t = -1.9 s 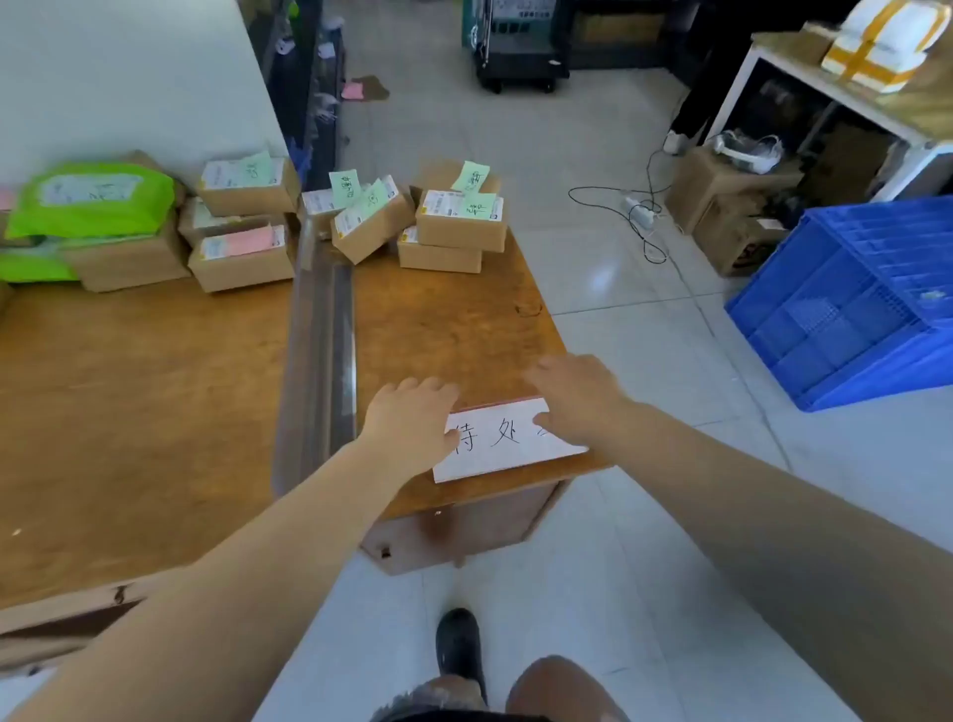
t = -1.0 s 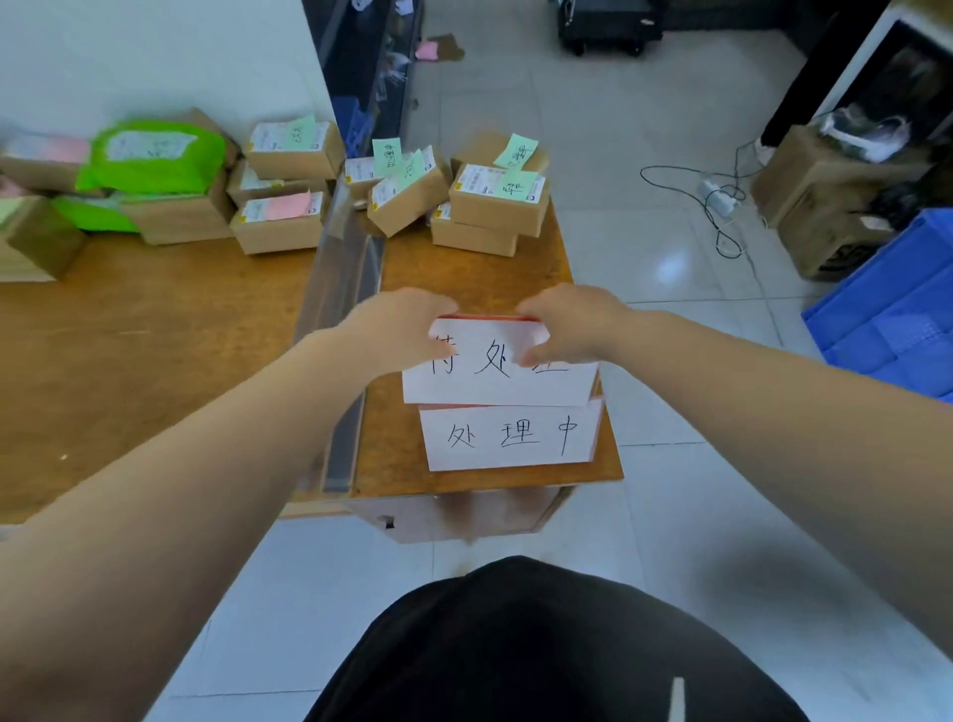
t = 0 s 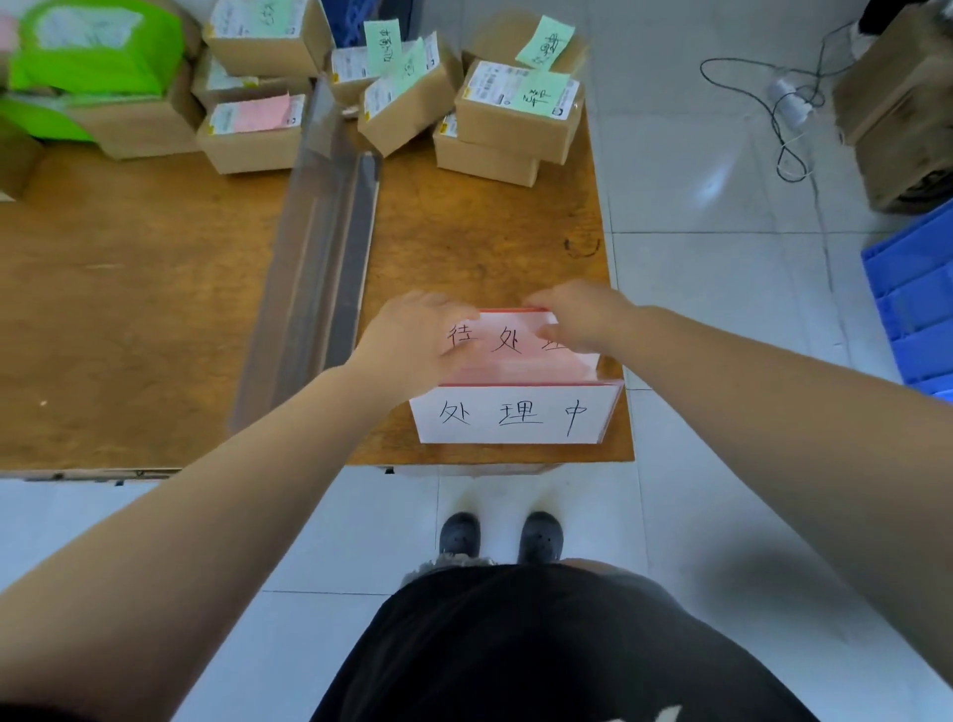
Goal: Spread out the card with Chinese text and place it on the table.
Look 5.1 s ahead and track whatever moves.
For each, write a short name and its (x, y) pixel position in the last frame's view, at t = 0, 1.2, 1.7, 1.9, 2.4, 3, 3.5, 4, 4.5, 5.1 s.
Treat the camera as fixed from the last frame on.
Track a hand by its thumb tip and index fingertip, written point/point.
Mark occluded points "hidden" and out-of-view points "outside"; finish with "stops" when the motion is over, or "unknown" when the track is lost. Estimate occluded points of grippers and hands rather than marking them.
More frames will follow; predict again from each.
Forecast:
white folded card reading 待处理: (514, 347) (506, 365) (498, 386) (508, 392) stops
white folded card reading 处理中: (515, 414) (478, 447) (452, 481) (446, 498) (346, 629) outside outside (21, 415) (7, 411) outside
left hand: (474, 338)/(474, 310) (397, 394)/(397, 402) (360, 435)/(362, 443) (345, 450)/(352, 457) (208, 585)/(212, 601) outside outside outside outside (21, 399)/(41, 356)
right hand: (538, 328)/(521, 298) (559, 351)/(522, 329) (550, 377)/(513, 358) (539, 363)/(526, 336) (454, 500)/(467, 535) outside/(26, 551) (7, 444)/(38, 427) (80, 379)/(116, 363) (28, 390)/(60, 366) (21, 304)/(60, 273)

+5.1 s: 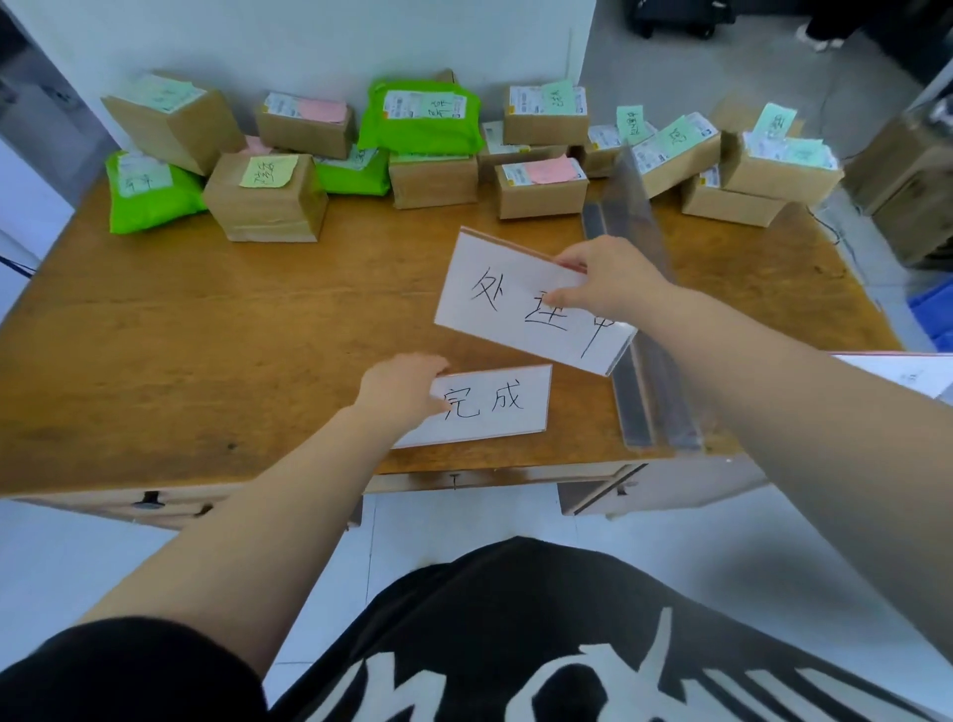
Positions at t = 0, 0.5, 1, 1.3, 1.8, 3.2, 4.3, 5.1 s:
white folded card reading 处理中: (536, 304) (549, 357) (543, 386) (532, 391) (538, 397) (561, 401) stops
white folded card reading 已完成: (474, 405) (400, 402) (371, 401) (368, 399) (353, 398) (350, 312) (234, 363) (280, 399)
white folded card reading 异常: hidden hidden hidden hidden hidden (309, 397) (22, 405) outside
left hand: (449, 395)/(445, 360) (361, 384)/(360, 365) (331, 385)/(333, 365) (330, 382)/(330, 358) (319, 382)/(318, 360) (290, 380)/(299, 354) outside/(6, 368) (97, 390)/(116, 361)
right hand: (539, 296)/(543, 276) (552, 347)/(558, 331) (549, 372)/(551, 347) (539, 377)/(541, 353) (470, 379)/(473, 318) (349, 296)/(362, 266) (233, 346)/(250, 328) (275, 382)/(290, 363)

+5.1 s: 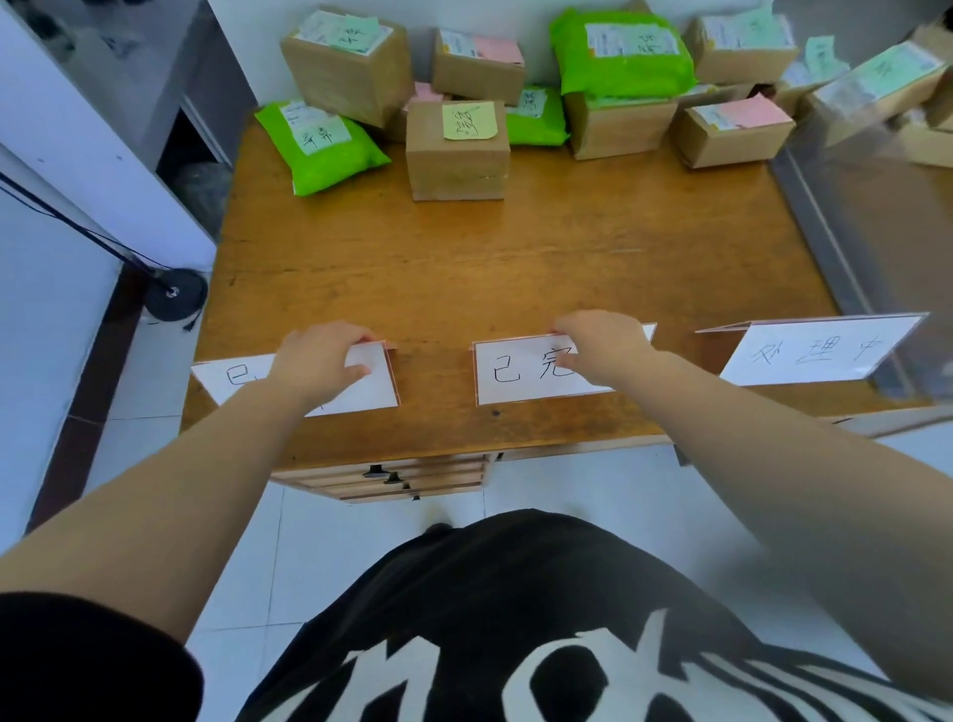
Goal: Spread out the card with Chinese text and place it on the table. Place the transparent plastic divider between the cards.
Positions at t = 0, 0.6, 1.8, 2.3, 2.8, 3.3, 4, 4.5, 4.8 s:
white folded card reading 已完成: (554, 365) (545, 360) hidden (523, 367) stops
left hand: (370, 362)/(373, 332) (510, 351)/(513, 312) outside/(940, 222) (931, 213)/(897, 217) (942, 212)/(906, 213) outside/(930, 223) outside outside outside
right hand: (554, 347)/(552, 327) (556, 344)/(555, 315) outside (936, 221)/(895, 227) (938, 218)/(901, 219) outside/(942, 234) outside outside outside

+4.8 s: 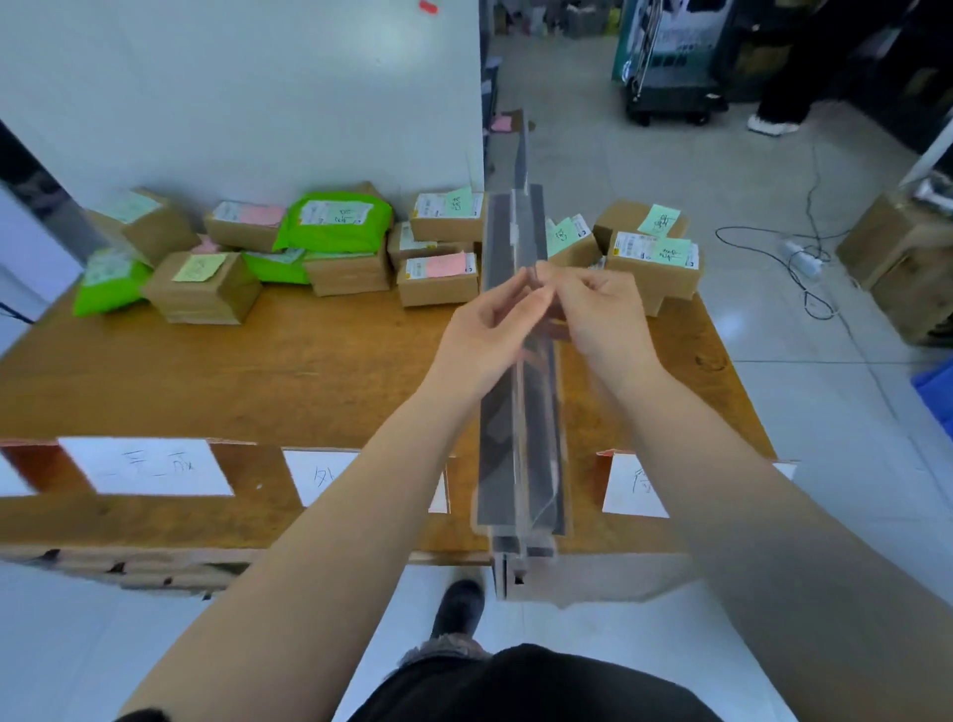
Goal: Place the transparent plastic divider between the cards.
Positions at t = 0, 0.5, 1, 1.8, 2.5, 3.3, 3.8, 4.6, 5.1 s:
transparent plastic divider with dark base strips: (520, 365) (351, 385) (193, 410) (264, 426) (292, 401) stops
transparent plastic divider with dark base strips: hidden (486, 395) (486, 395) (486, 395) (486, 395) (486, 395) (512, 411) (509, 416) (510, 420)
left hand: (545, 286)/(541, 264) (346, 342)/(351, 301) (143, 357)/(169, 332) (234, 391)/(241, 377) (266, 391)/(277, 370) (384, 391)/(395, 357) (510, 442)/(503, 432) (526, 430)/(519, 427) (524, 439)/(520, 432)
right hand: (535, 258)/(514, 282) (313, 304)/(304, 322) (145, 331)/(123, 348) (241, 369)/(236, 380) (260, 373)/(269, 371) (465, 385)/(462, 363) (497, 455)/(501, 436) (507, 453)/(495, 430) (517, 457)/(497, 441)

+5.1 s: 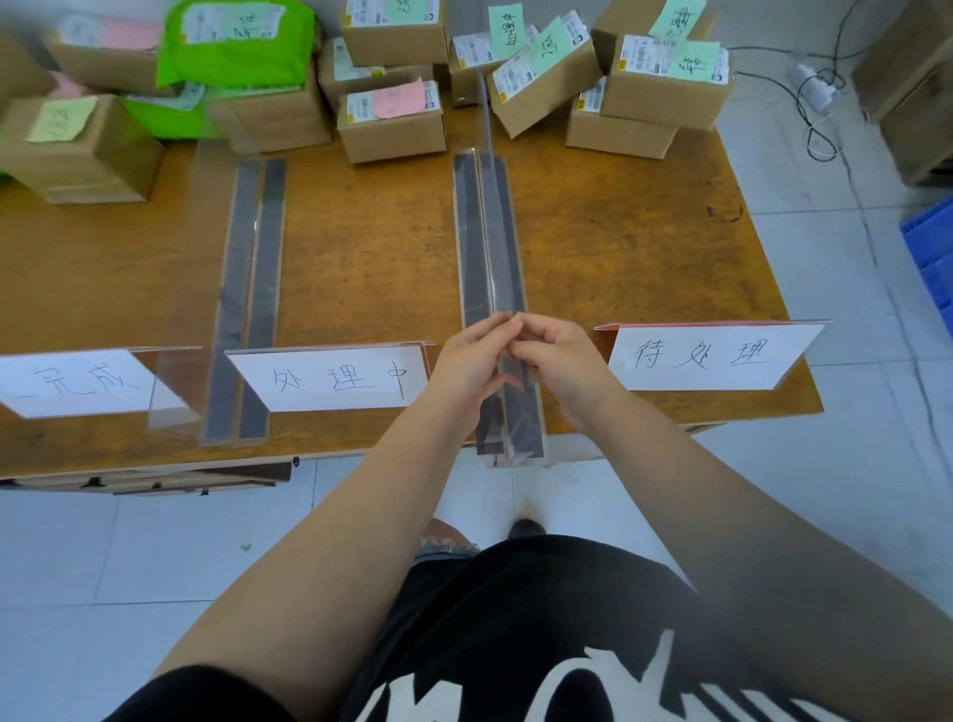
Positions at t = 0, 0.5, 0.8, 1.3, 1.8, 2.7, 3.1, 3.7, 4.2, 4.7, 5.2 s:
transparent plastic divider with dark base strips: (497, 298) (501, 302) (500, 304) (501, 307) (505, 304) (486, 211) (201, 176) outside outside outside outside
left hand: (517, 319)/(510, 311) (517, 322)/(507, 308) (533, 315)/(503, 306) (514, 321)/(510, 316) (496, 287)/(504, 330) (512, 131)/(537, 107) (150, 280)/(86, 114) outside outside outside outside
right hand: (510, 342)/(486, 325) (507, 347)/(495, 326) (528, 349)/(513, 326) (534, 343)/(521, 319) (537, 299)/(524, 327) (516, 121)/(469, 110) (61, 174)/(31, 105) outside outside outside outside

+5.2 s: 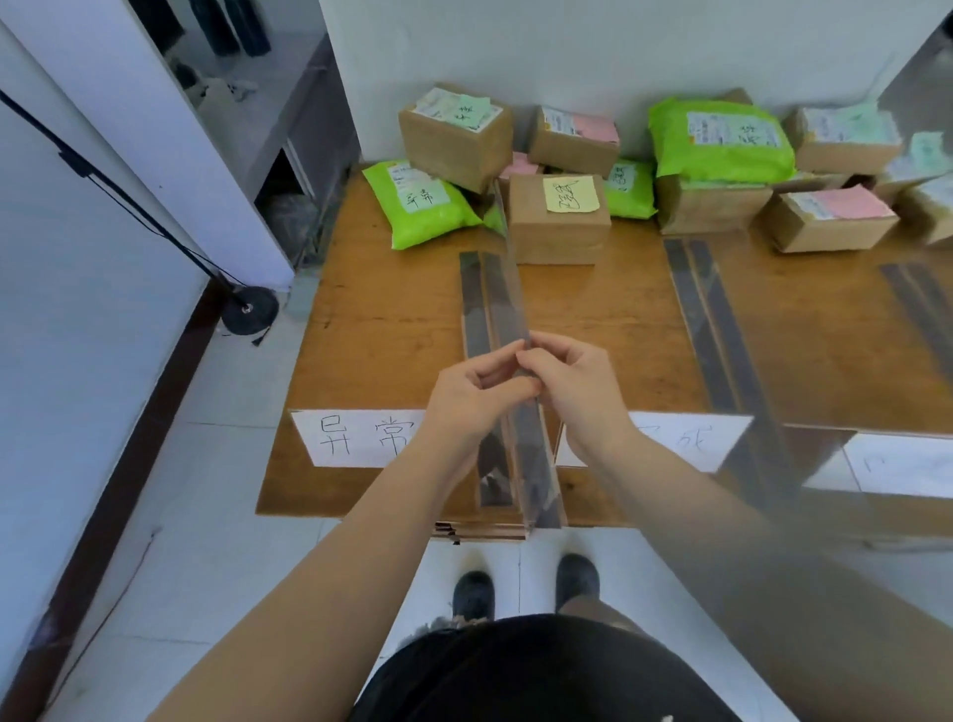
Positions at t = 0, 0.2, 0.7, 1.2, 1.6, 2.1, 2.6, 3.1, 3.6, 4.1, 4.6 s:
transparent plastic divider with dark base strips: (506, 380) (511, 376) (500, 356) (497, 353) (497, 363) (496, 367) (503, 371) (509, 374) (509, 374) hidden hidden
left hand: (539, 385)/(536, 341) (541, 362)/(545, 326) (520, 410)/(520, 387) (522, 402)/(509, 337) (517, 415)/(516, 368) (517, 417)/(516, 390) (510, 411)/(510, 396) (567, 385)/(560, 355) outside outside outside
right hand: (521, 352)/(516, 332) (526, 338)/(510, 333) (520, 374)/(512, 348) (501, 362)/(493, 350) (500, 378)/(496, 373) (503, 383)/(501, 389) (498, 385)/(498, 375) (619, 366)/(595, 327) outside outside outside

